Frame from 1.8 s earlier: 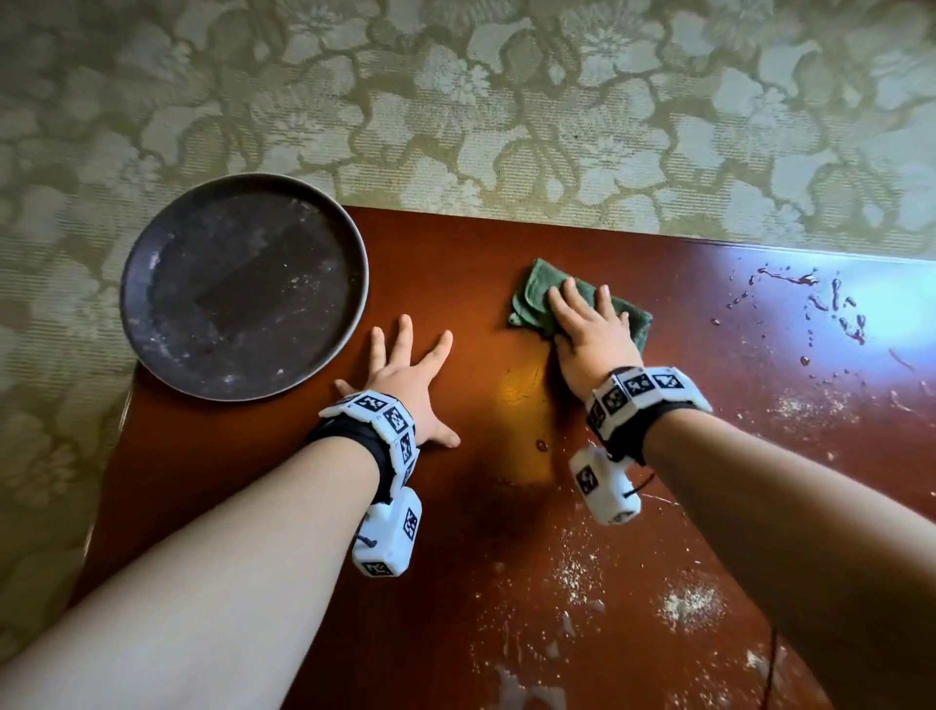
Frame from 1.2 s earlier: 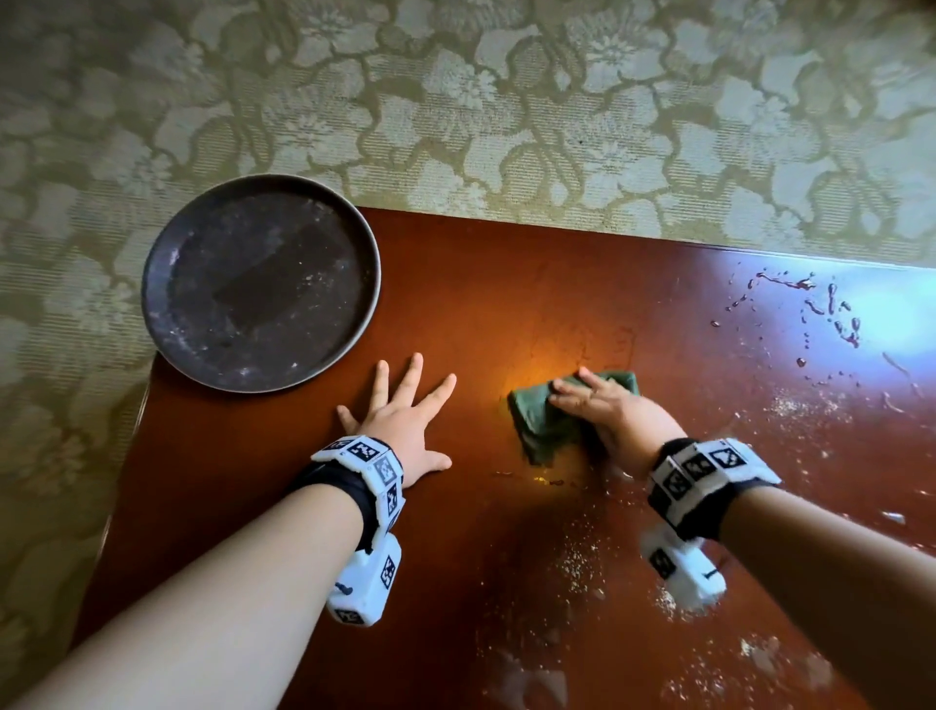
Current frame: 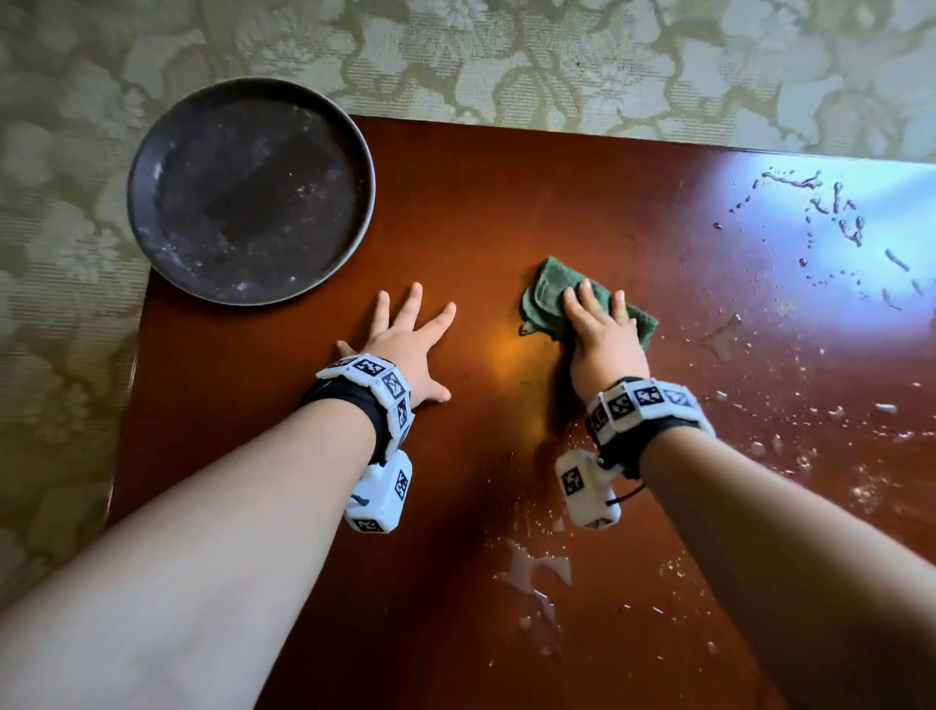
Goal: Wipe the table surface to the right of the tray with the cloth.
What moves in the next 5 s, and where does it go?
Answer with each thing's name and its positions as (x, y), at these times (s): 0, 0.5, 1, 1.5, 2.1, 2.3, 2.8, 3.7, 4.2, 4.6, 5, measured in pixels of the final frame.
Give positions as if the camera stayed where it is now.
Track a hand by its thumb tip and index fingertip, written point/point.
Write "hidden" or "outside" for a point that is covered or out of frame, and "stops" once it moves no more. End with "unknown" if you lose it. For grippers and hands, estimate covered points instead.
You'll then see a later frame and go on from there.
green cloth: (579, 307) (541, 426) (472, 363) (555, 364) (546, 432) (554, 437) (540, 383) (568, 399) (602, 409) (535, 507) (554, 458)
left hand: (445, 398)/(454, 310) (419, 426)/(418, 332) (417, 430)/(416, 339) (434, 450)/(437, 344) (434, 449)/(437, 341) (434, 449)/(436, 342) (433, 450)/(434, 341) (426, 485)/(431, 388) (403, 507)/(406, 415) (396, 531)/(402, 441) (375, 558)/(379, 462)
right hand: (590, 347)/(566, 290) (573, 416)/(522, 395) (483, 396)/(436, 352) (603, 368)/(560, 345) (569, 509)/(512, 451) (597, 453)/(537, 429) (553, 425)/(522, 363) (558, 432)/(540, 383) (589, 448)/(593, 392) (509, 548)/(518, 485) (525, 484)/(543, 428)

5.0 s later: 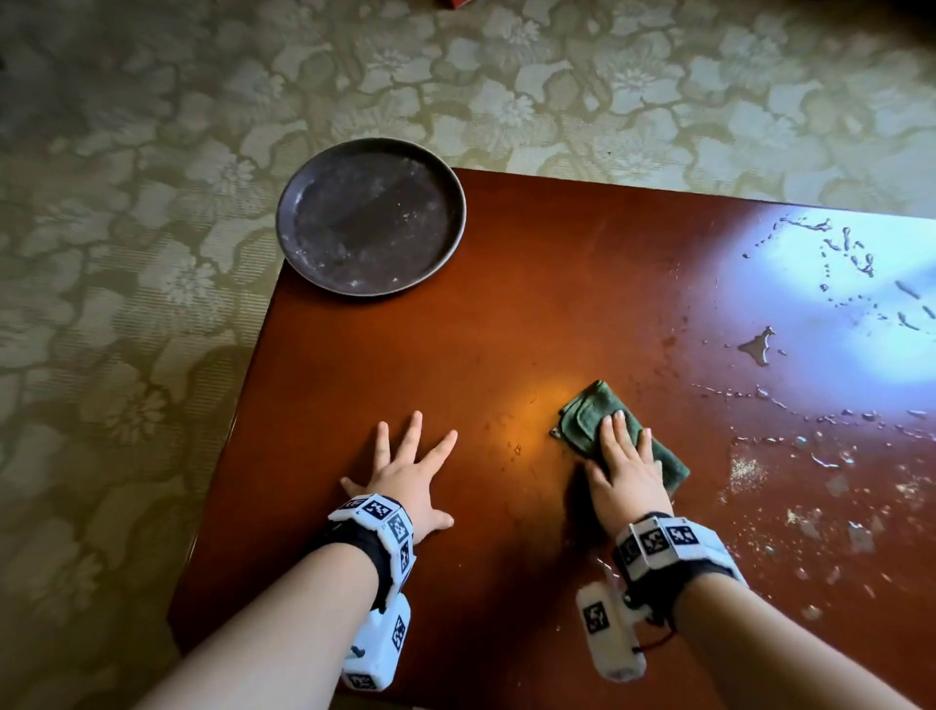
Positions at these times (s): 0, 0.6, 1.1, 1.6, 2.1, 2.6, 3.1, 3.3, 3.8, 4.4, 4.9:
green cloth: (614, 436) (555, 531) (471, 453) (522, 538) (505, 484) (558, 512) (608, 546) (609, 589) (583, 599) (524, 528) (545, 677)
left hand: (449, 521)/(457, 433) (439, 538)/(445, 443) (413, 555)/(407, 457) (413, 608)/(427, 494) (414, 610)/(428, 491) (471, 582)/(471, 488) (493, 590)/(484, 490) (491, 596)/(487, 507) (460, 616)/(454, 524) (412, 642)/(407, 538) (411, 642)/(403, 535)
right hand: (588, 459)/(603, 412) (580, 515)/(552, 495) (476, 490)/(444, 448) (560, 521)/(520, 511) (516, 523)/(479, 480) (595, 538)/(564, 531) (619, 572)/(590, 519) (659, 663)/(599, 593) (596, 666)/(582, 572) (544, 552)/(507, 495) outside

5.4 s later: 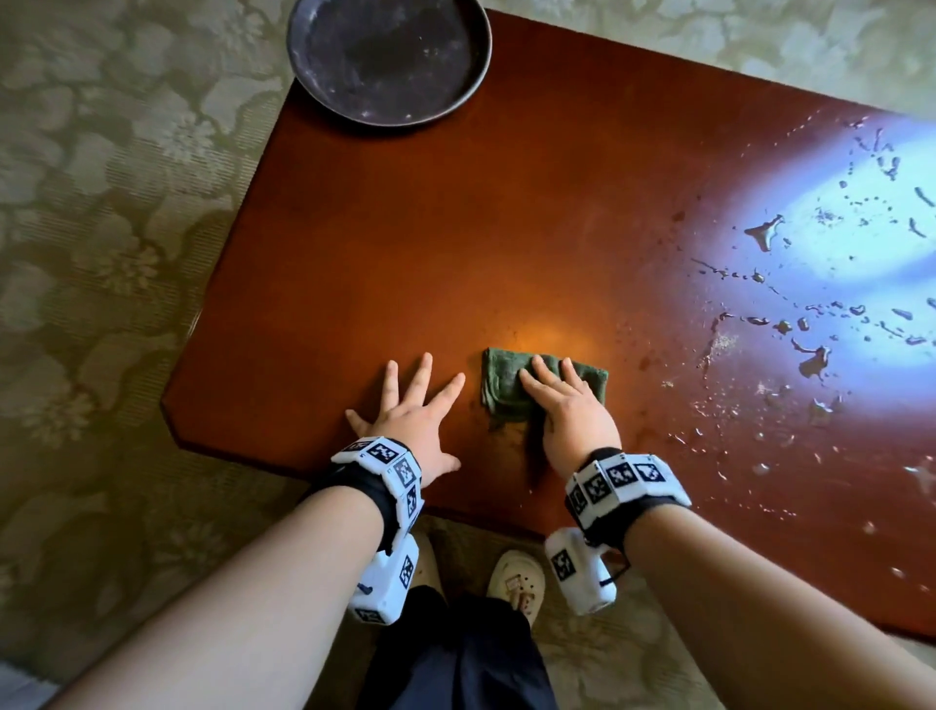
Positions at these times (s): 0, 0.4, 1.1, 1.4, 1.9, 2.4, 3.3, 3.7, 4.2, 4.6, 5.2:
green cloth: (538, 386) (524, 539) (573, 424) (553, 519) (528, 496) (574, 508) (644, 260) (647, 203) (672, 106) (769, 99) (820, 104)
left hand: (459, 464)/(463, 379) (456, 468)/(463, 383) (474, 438)/(486, 365) (468, 444)/(484, 373) (443, 453)/(445, 378) (484, 448)/(492, 379) (579, 308)/(582, 245) (598, 219)/(600, 154) (647, 171)/(623, 83) (661, 180)/(657, 106) (677, 189)/(680, 119)
right hand: (559, 412)/(520, 363) (560, 580)/(504, 558) (586, 462)/(557, 402) (585, 582)/(535, 534) (536, 549)/(520, 477) (594, 536)/(558, 503) (636, 275)/(631, 235) (642, 225)/(628, 182) (670, 125)/(657, 85) (756, 114)/(763, 81) (809, 135)/(804, 81)

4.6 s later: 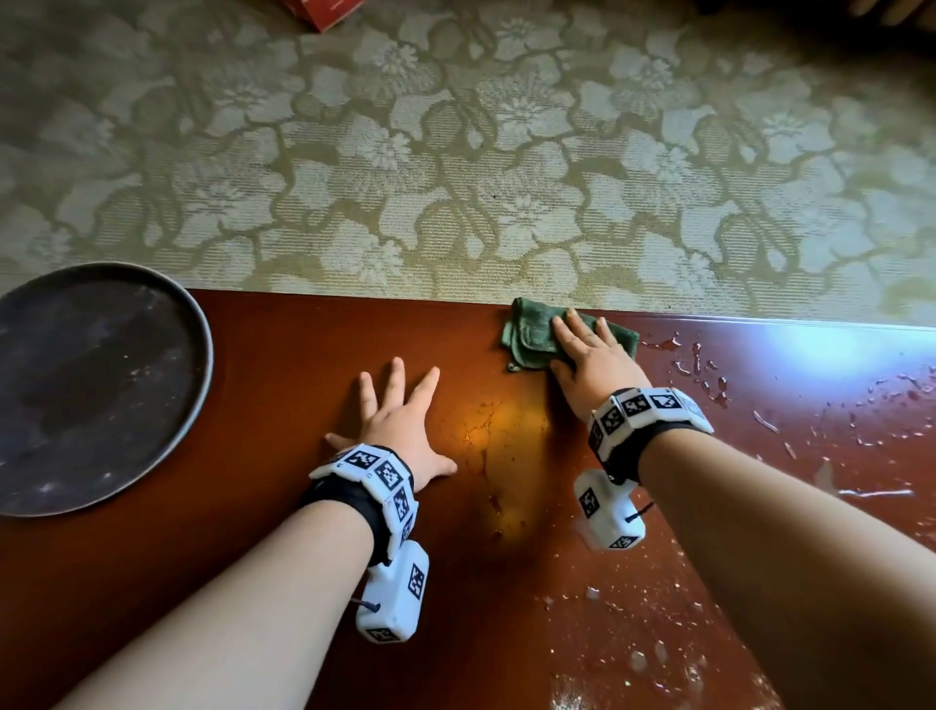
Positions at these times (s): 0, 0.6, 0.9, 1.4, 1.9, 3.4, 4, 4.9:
green cloth: (565, 337) (619, 338) (613, 338) (538, 461) (558, 391) (539, 589) (559, 475) (529, 542)
left hand: (456, 469)/(437, 371) (477, 477)/(468, 379) (477, 478)/(468, 380) (474, 498)/(461, 402) (459, 520)/(448, 411) (449, 603)/(460, 465) (454, 617)/(461, 473) (461, 678)/(455, 539)
right hand: (553, 359)/(555, 314) (618, 372)/(596, 315) (626, 379)/(602, 325) (571, 500)/(517, 450) (570, 427)/(540, 376) (573, 596)/(522, 587) (540, 528)/(535, 462) (543, 574)/(501, 527)

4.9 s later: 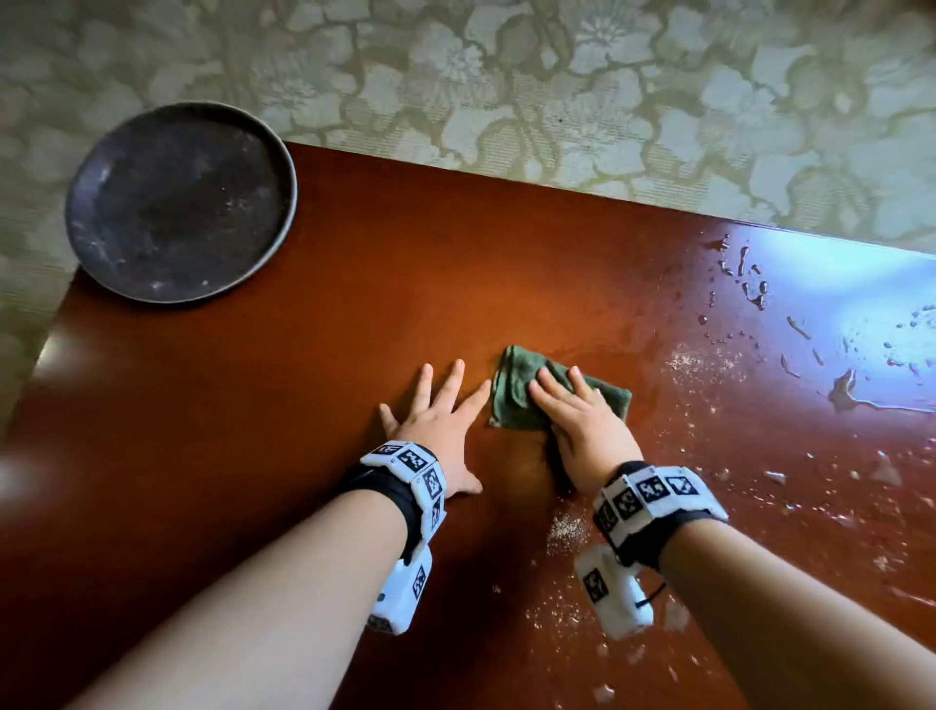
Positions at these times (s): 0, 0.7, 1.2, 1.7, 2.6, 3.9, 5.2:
green cloth: (554, 392) (608, 351) (555, 508) (582, 387) (579, 412) (471, 492) (546, 636)
left hand: (479, 489)/(488, 384) (468, 504)/(485, 391) (468, 503)/(486, 393) (464, 529)/(480, 412) (449, 545)/(443, 427) (423, 565)/(410, 454) (446, 596)/(470, 481)
right hand: (562, 420)/(531, 377) (637, 362)/(598, 331) (577, 571)/(525, 521) (579, 410)/(566, 365) (621, 437)/(584, 398) (492, 519)/(446, 483) (588, 690)/(521, 633)

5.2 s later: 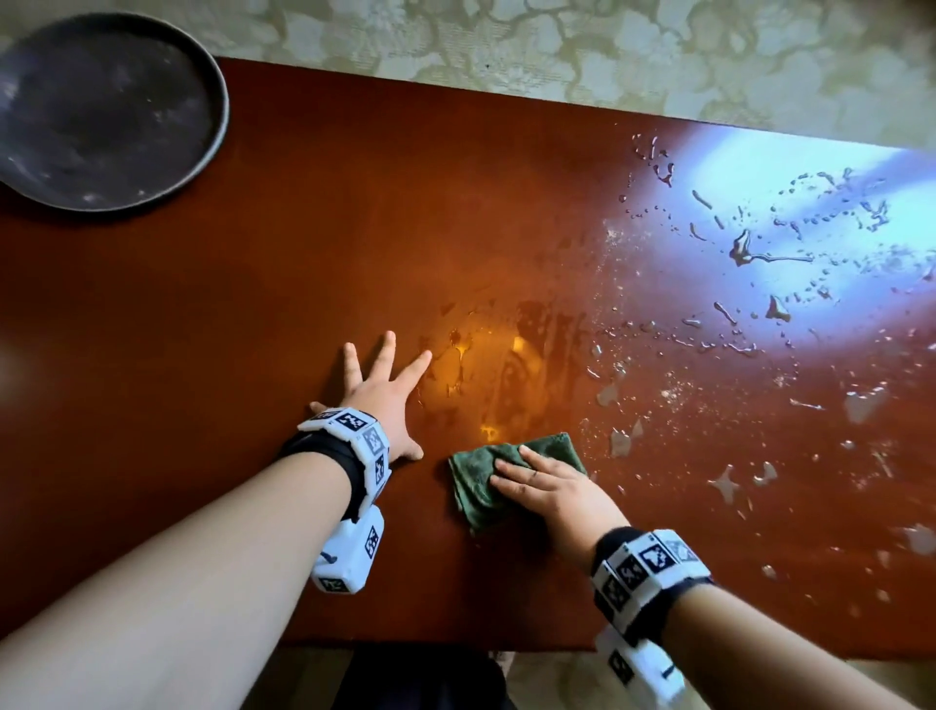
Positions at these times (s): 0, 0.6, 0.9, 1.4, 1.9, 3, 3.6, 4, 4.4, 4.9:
green cloth: (512, 477) (497, 432) (479, 513) (439, 374) (471, 556) (503, 524) (494, 538) (493, 543) (436, 538) (429, 617)
left hand: (419, 458)/(431, 357) (400, 486)/(386, 391) (380, 501)/(381, 407) (371, 510)/(361, 405) (393, 527)/(383, 417) (419, 550)/(405, 439) (405, 543)/(404, 465) (349, 561)/(338, 466) (325, 576)/(335, 483) (318, 575)/(331, 488)
right hand: (552, 513)/(490, 478) (525, 473)/(478, 418) (523, 539)/(461, 514) (463, 405)/(428, 349) (498, 552)/(455, 553) (547, 532)/(491, 500) (522, 615)/(500, 547) (513, 582)/(490, 531) (451, 581)/(426, 515) (465, 623)/(412, 602)

